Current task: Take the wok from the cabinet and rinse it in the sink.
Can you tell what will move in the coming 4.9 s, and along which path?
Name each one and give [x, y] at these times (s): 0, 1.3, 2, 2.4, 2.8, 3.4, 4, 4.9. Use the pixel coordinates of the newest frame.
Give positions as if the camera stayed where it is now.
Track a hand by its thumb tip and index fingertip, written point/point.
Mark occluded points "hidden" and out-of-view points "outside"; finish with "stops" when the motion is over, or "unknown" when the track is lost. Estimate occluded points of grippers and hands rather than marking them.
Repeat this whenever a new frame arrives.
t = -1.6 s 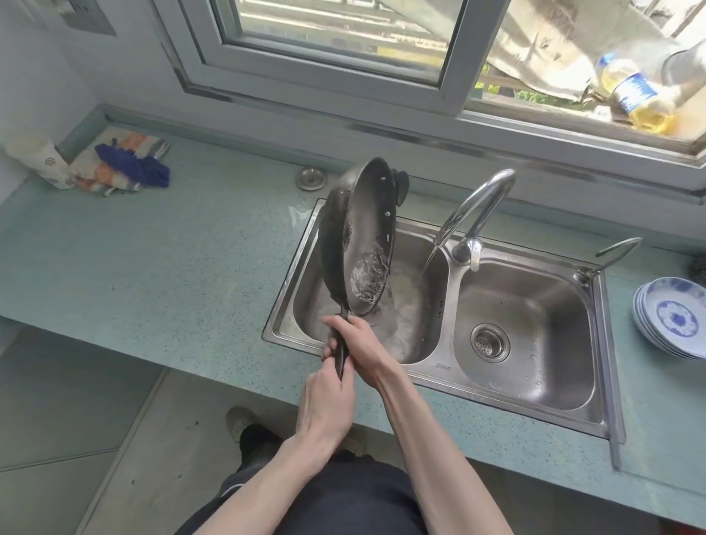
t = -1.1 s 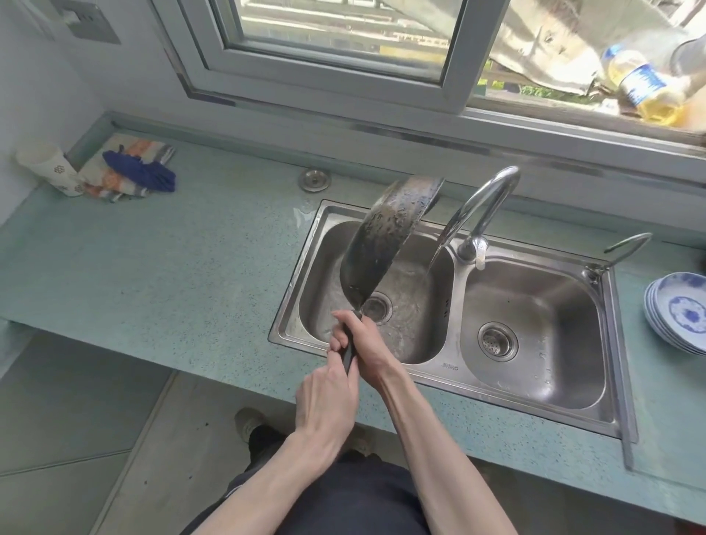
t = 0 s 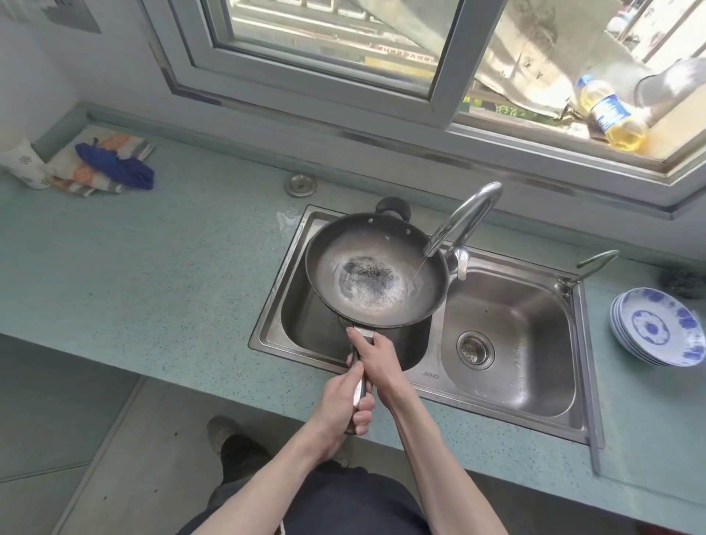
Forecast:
black wok with long handle: [376, 271] [374, 276] [367, 285] [378, 281] [368, 274] [387, 296] [365, 282] [350, 281]
left hand: [365, 363]/[368, 388] [353, 363]/[372, 404] [343, 372]/[351, 411] [339, 378]/[343, 416] [326, 382]/[329, 418] [335, 389]/[328, 438] [327, 376]/[329, 422] [326, 373]/[333, 416]
right hand: [348, 329]/[353, 352] [351, 343]/[352, 351] [340, 346]/[342, 357] [342, 346]/[338, 357] [328, 342]/[330, 360] [346, 354]/[345, 372] [331, 344]/[329, 358] [327, 347]/[328, 356]

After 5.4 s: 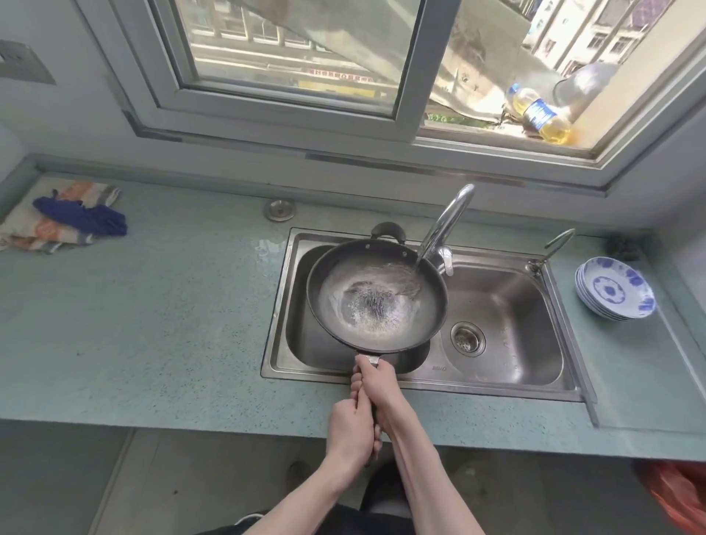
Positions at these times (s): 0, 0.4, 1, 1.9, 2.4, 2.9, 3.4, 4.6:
black wok with long handle: [376, 296] [355, 288] [365, 287] [365, 288] [371, 280] [356, 291] [375, 290] [353, 283]
left hand: [361, 386]/[374, 428] [348, 382]/[363, 417] [351, 380]/[365, 419] [345, 379]/[356, 414] [348, 368]/[356, 402] [337, 380]/[347, 419] [349, 377]/[356, 414] [334, 370]/[341, 406]
right hand: [356, 363]/[358, 370] [341, 356]/[343, 364] [345, 358]/[348, 362] [339, 357]/[343, 363] [342, 346]/[347, 353] [331, 358]/[336, 366] [343, 354]/[351, 362] [326, 345]/[328, 354]

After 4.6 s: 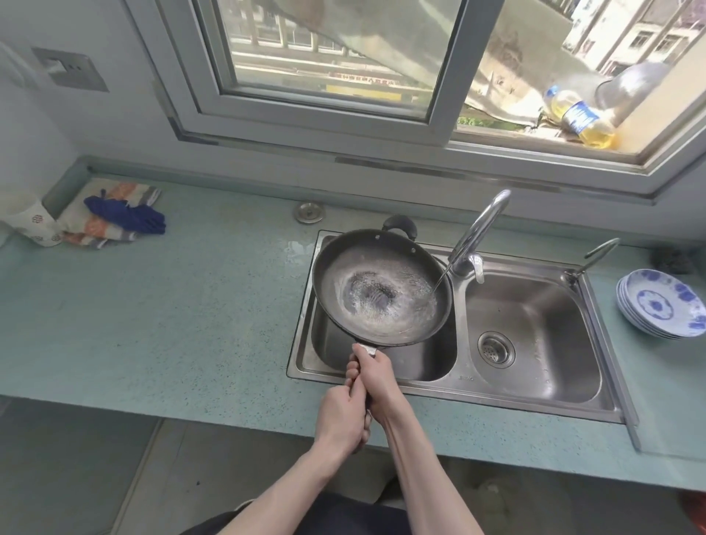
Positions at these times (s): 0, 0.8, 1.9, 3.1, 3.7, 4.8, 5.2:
black wok with long handle: [382, 288] [383, 274] [389, 269] [404, 281] [416, 284] stops
left hand: [361, 375]/[367, 412] [372, 378]/[367, 383] [401, 388]/[399, 419] [435, 405]/[437, 411] [433, 372]/[440, 411] [427, 374]/[429, 412] [419, 378]/[442, 420]
right hand: [352, 349]/[354, 358] [355, 331]/[363, 347] [358, 329]/[369, 343] [402, 343]/[401, 362] [485, 301]/[489, 314] [463, 297]/[464, 321] [409, 362]/[401, 387]

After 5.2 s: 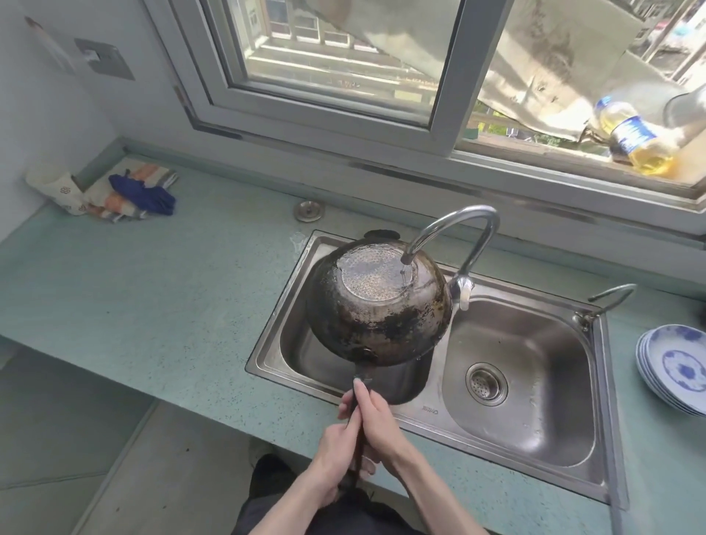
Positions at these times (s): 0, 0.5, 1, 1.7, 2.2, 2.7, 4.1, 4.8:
black wok with long handle: [378, 302] [372, 291] [352, 295] [363, 296] [367, 282] [362, 277] [380, 307] [357, 267]
left hand: [360, 401]/[375, 451] [348, 391]/[349, 432] [328, 398]/[317, 436] [339, 399]/[343, 439] [342, 384]/[344, 422] [341, 376]/[345, 410] [349, 417]/[355, 451] [358, 372]/[367, 399]
right hand: [355, 381]/[343, 406] [346, 364]/[336, 380] [330, 367]/[320, 383] [339, 366]/[333, 383] [339, 352]/[337, 368] [337, 349]/[337, 364] [350, 382]/[344, 398] [349, 338]/[350, 354]

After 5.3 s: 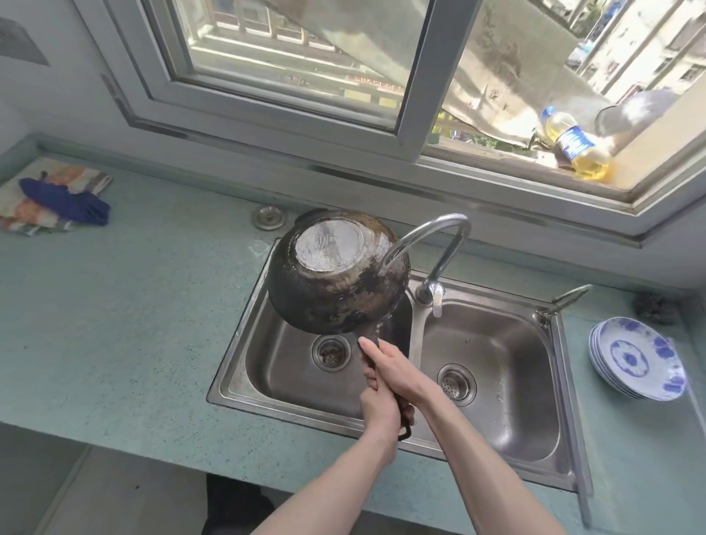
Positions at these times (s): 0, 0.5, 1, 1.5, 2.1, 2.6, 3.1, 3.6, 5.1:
black wok with long handle: [339, 271] [353, 275] [370, 281] [364, 285] [335, 285] [332, 307] [330, 305] [329, 309] [352, 304]
left hand: [383, 368]/[402, 393] [397, 371]/[419, 401] [415, 379]/[438, 408] [399, 400]/[415, 422] [338, 402]/[349, 430] [316, 415]/[328, 453] [306, 419]/[321, 461] [309, 418]/[321, 461] [333, 413]/[341, 450]
right hand: [358, 339]/[364, 358] [376, 341]/[379, 360] [394, 349]/[397, 368] [378, 358]/[381, 377] [328, 365]/[330, 382] [312, 390]/[310, 407] [305, 387]/[303, 403] [307, 393]/[306, 411] [329, 382]/[329, 399]

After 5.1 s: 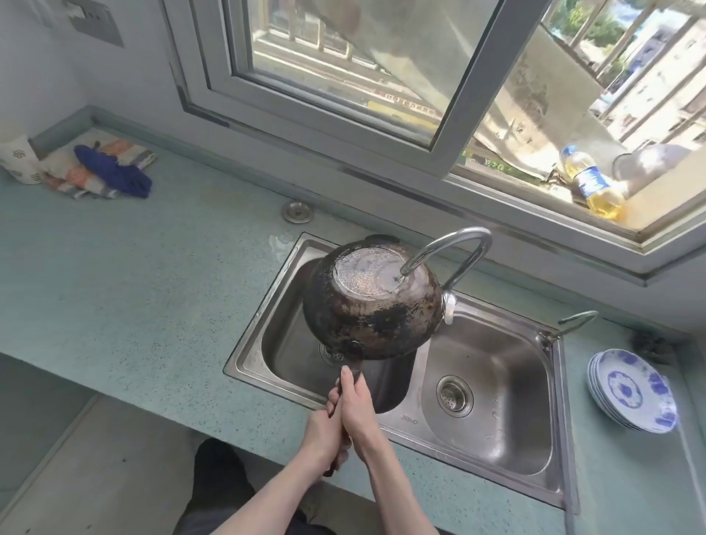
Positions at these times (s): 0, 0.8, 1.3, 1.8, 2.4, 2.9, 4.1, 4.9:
black wok with long handle: [373, 299] [391, 300] [387, 295] [384, 295] [380, 292] [391, 293] [381, 285] [372, 287]
left hand: [343, 399]/[347, 433] [368, 402]/[375, 434] [365, 394]/[371, 427] [357, 391]/[360, 424] [342, 377]/[342, 421] [375, 391]/[389, 430] [366, 378]/[373, 417] [344, 373]/[340, 414]
right hand: [343, 369]/[340, 385] [365, 372]/[364, 389] [362, 366]/[363, 382] [357, 364]/[355, 379] [342, 357]/[339, 374] [372, 365]/[374, 381] [361, 357]/[360, 374] [342, 353]/[337, 368]

